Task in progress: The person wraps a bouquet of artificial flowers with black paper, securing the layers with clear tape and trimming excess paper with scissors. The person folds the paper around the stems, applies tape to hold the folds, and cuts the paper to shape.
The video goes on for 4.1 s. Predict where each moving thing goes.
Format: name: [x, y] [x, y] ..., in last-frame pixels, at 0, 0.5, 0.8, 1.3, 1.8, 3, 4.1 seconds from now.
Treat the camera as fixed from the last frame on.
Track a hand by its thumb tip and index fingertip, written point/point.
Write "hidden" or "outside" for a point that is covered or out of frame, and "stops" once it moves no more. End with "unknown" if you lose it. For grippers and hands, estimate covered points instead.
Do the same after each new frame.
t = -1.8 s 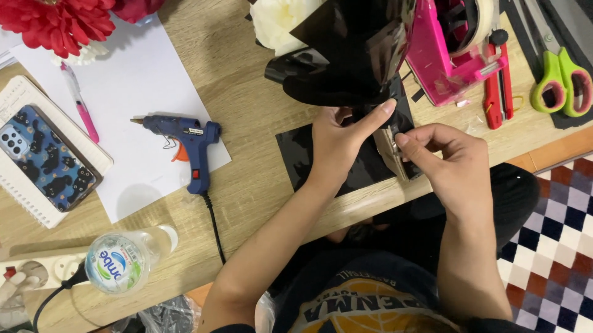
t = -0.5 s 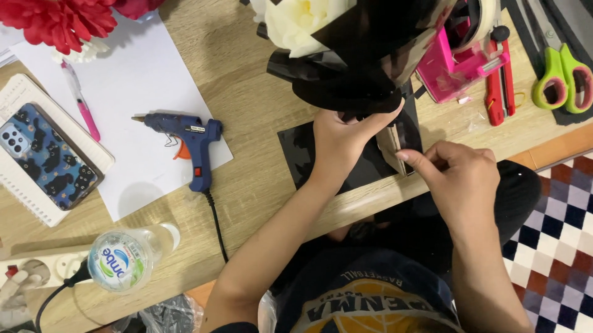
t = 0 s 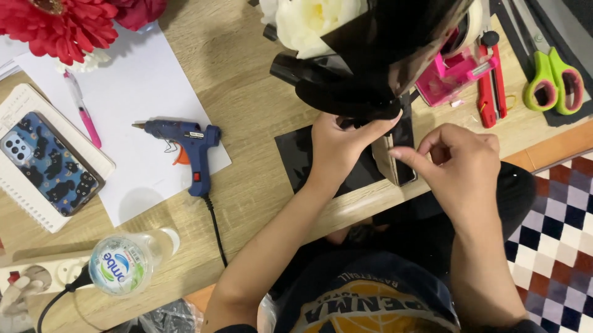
flower bouquet in black wrapping: [361, 65] [376, 58] [431, 42] [435, 37] [410, 50] [402, 52] [337, 66]
left hand: [398, 118]/[390, 112] [417, 127]/[384, 95] [387, 117]/[393, 95] [380, 117]/[375, 112] [417, 156]/[401, 109] [417, 150]/[406, 108] [380, 132]/[379, 120]
right hand: [393, 154]/[426, 159] [397, 149]/[416, 125] [435, 161]/[479, 116] [448, 173]/[455, 122] [437, 178]/[430, 134] [420, 168]/[413, 143] [473, 45]/[483, 80]

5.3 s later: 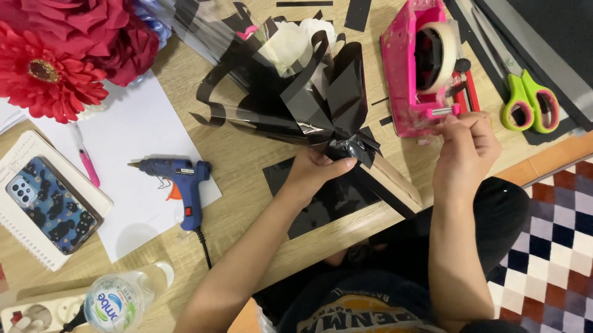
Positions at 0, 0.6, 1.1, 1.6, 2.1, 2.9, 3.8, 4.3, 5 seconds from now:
flower bouquet in black wrapping: [315, 97] [300, 100] [308, 98] [319, 97] [314, 103] [317, 112] [325, 114] [377, 92] [407, 87]
piece of clear tape: [437, 120] [440, 122] [437, 128] [420, 176] [375, 182] [378, 177] hidden hidden hidden
left hand: [355, 161]/[349, 152] [350, 170]/[332, 149] [354, 166]/[337, 141] [358, 163]/[318, 169] [358, 165]/[348, 170] [345, 145]/[364, 147] [365, 179]/[364, 166] [369, 194]/[362, 137] [309, 213]/[293, 177]
right hand: [447, 121]/[445, 133] [449, 120]/[441, 133] [447, 122]/[438, 137] [427, 165]/[427, 162] [382, 186]/[382, 184] [386, 183]/[396, 192] [416, 198]/[433, 200] [414, 190]/[402, 171] [447, 189]/[387, 182]

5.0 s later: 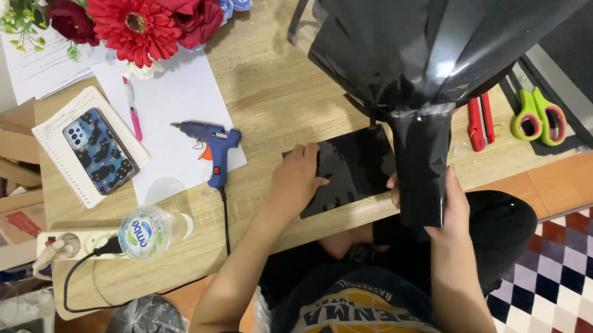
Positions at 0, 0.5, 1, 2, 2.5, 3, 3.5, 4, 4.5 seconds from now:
flower bouquet in black wrapping: [426, 65] [396, 63] [340, 88] [340, 88] [340, 88] [340, 88] [340, 88] [340, 88] [346, 86]
glossy black paper sheet: [343, 171] [350, 196] [368, 188] [441, 169] [371, 168] [376, 164] [394, 178] [382, 172] [374, 169]
left hand: [324, 184]/[313, 151] [343, 239]/[351, 204] [317, 207]/[324, 195] [409, 241]/[385, 162] [334, 180]/[332, 160] [348, 202]/[350, 185] [363, 181]/[359, 165] [350, 154]/[334, 140] [375, 168]/[361, 141]
right hand: [452, 166]/[398, 159] [407, 183]/[437, 141] [427, 189]/[418, 175] [440, 195]/[441, 175] [427, 185]/[429, 161] [420, 137]/[428, 114] [415, 188]/[419, 148] [367, 171]/[371, 136] [361, 167]/[374, 125]

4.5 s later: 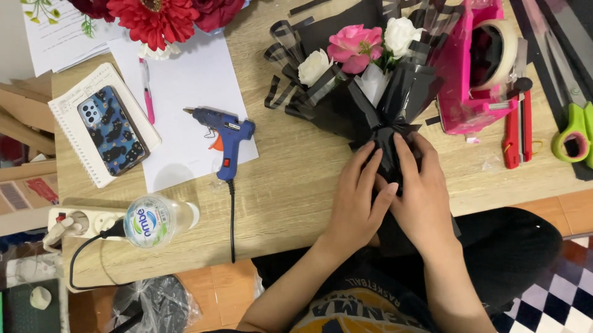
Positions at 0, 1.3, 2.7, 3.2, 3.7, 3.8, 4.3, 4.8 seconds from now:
flower bouquet in black wrapping: [371, 88] [375, 80] [359, 80] [343, 85] [368, 97] [355, 108] [346, 119] [334, 123]
glossy black paper sheet: [391, 180] [385, 181] [434, 196] [397, 151] [425, 148] stops
left hand: [393, 182]/[380, 149] [378, 160]/[366, 137] [350, 172]/[336, 147] [352, 165]/[328, 142] [374, 173]/[360, 145] [373, 169]/[366, 153] [381, 193]/[379, 179] [396, 180]/[396, 172]
right hand: [377, 175]/[396, 132] [378, 164]/[397, 123] [426, 193]/[429, 144] [389, 132]/[389, 123] [380, 186]/[389, 164] [380, 188]/[392, 165] [394, 194]/[395, 168] [369, 218]/[403, 181]

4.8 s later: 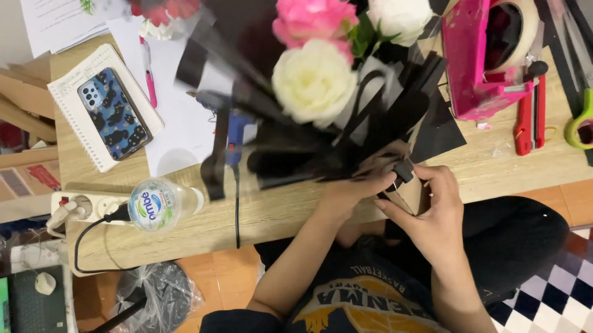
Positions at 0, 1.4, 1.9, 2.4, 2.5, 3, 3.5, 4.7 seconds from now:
flower bouquet in black wrapping: [343, 106] [347, 87] stops
glossy black paper sheet: [437, 134] [514, 207] [372, 203] [388, 173] [387, 176] [380, 211] [362, 197] [359, 183]
left hand: [407, 163]/[407, 156] [352, 180]/[341, 148] [364, 215]/[328, 142] [330, 185]/[330, 144] [353, 176]/[340, 146] [345, 216]/[339, 211] [340, 176]/[334, 168] [326, 136]/[316, 130]
right hand: [378, 203]/[413, 166] [521, 215]/[518, 245] [382, 230]/[370, 225] [366, 245]/[366, 230] [362, 241]/[374, 237] [422, 183]/[424, 180] [367, 151]/[370, 132] [388, 134]/[387, 133]

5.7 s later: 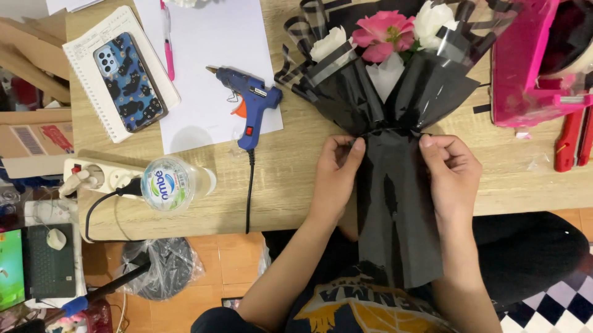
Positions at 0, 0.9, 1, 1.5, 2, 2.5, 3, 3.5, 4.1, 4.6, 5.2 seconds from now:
flower bouquet in black wrapping: [389, 88] [438, 117] [443, 119] [464, 133] [521, 126] [575, 151] outside outside [575, 239] [556, 251] [519, 217]
glossy black paper sheet: [397, 205] [404, 230] [401, 232] [415, 234] [453, 238] [482, 259] outside outside [448, 328] outside [438, 323]
left hand: [360, 139]/[356, 142] [383, 166]/[388, 169] [378, 166]/[384, 170] [404, 171]/[401, 172] [462, 170]/[471, 156] [509, 204]/[518, 175] [474, 288]/[491, 288] [469, 294]/[479, 248] [448, 285]/[448, 287] [447, 286]/[448, 281] [422, 241]/[425, 244]
right hand: [426, 140]/[425, 146] [448, 180]/[450, 173] [446, 180]/[447, 171] [460, 185]/[474, 203] [506, 181]/[516, 185] [571, 214]/[579, 232] [542, 298]/[553, 303] [555, 313]/[559, 315] [534, 288]/[547, 285] [539, 309]/[553, 312] [524, 298]/[520, 299]

